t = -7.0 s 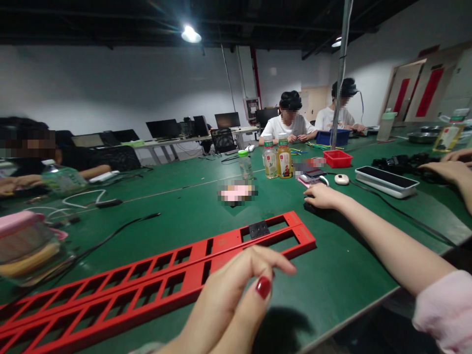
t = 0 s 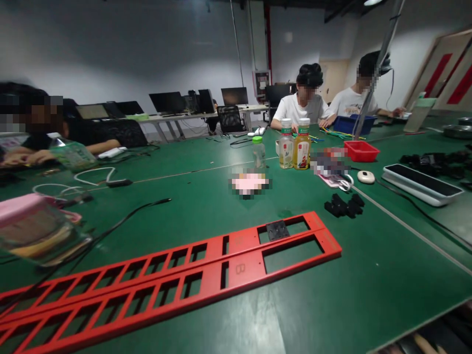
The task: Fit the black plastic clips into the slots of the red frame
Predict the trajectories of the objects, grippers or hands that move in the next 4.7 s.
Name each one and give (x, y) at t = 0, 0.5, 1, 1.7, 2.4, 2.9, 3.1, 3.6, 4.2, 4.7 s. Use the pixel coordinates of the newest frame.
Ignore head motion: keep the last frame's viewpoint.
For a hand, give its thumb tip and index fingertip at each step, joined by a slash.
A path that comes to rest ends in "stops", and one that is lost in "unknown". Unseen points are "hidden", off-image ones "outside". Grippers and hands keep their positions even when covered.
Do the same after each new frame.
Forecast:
black plastic clip: hidden hidden (410, 297) (298, 219) (294, 226) (292, 223) (293, 223) (301, 224) (297, 220) (297, 224)

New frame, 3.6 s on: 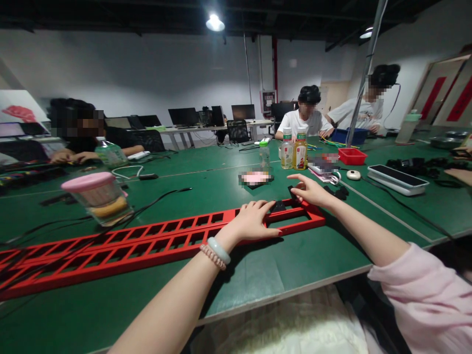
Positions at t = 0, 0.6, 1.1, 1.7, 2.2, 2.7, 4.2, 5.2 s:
right hand: (293, 191)/(287, 185) (289, 204)/(286, 194) (291, 207)/(284, 198) (291, 209)/(281, 196) (291, 209)/(281, 197) (291, 208)/(281, 198) (288, 209)/(280, 202) (301, 191)/(294, 186)

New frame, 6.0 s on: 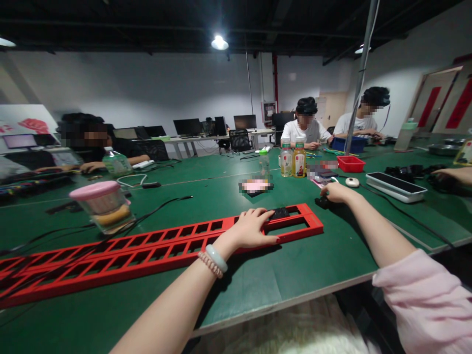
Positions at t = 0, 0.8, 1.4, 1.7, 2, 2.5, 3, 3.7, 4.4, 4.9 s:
black plastic clip: (324, 195) (323, 195) (319, 188) (311, 191) (296, 198) (288, 208) (279, 218) (274, 223) (270, 226) (268, 226)
left hand: (281, 242)/(276, 212) (281, 243)/(276, 213) (280, 243)/(275, 213) (281, 243)/(275, 213) (280, 243)/(275, 213) (281, 243)/(276, 213) (281, 243)/(278, 213) (281, 243)/(276, 215) (279, 241)/(269, 222) (279, 243)/(269, 222)
right hand: (331, 197)/(321, 197) (326, 196)/(319, 196) (319, 191)/(314, 187) (307, 194)/(299, 188) (295, 202)/(286, 194) (287, 211)/(281, 205) (279, 224)/(271, 216) (279, 229)/(266, 209) (276, 236)/(262, 215) (276, 237)/(264, 223)

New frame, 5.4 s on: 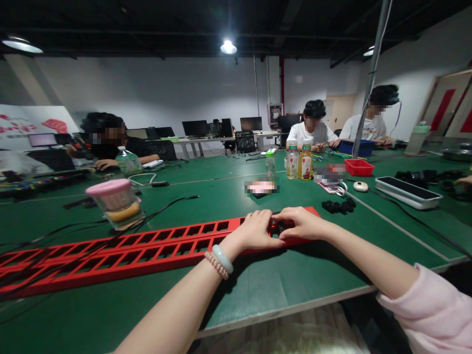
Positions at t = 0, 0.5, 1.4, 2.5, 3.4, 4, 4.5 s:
right hand: (282, 239)/(272, 227) (280, 240)/(270, 225) (282, 239)/(272, 228) (281, 240)/(275, 233) (288, 244)/(277, 241) (327, 205)/(316, 201) (333, 210)/(318, 202)

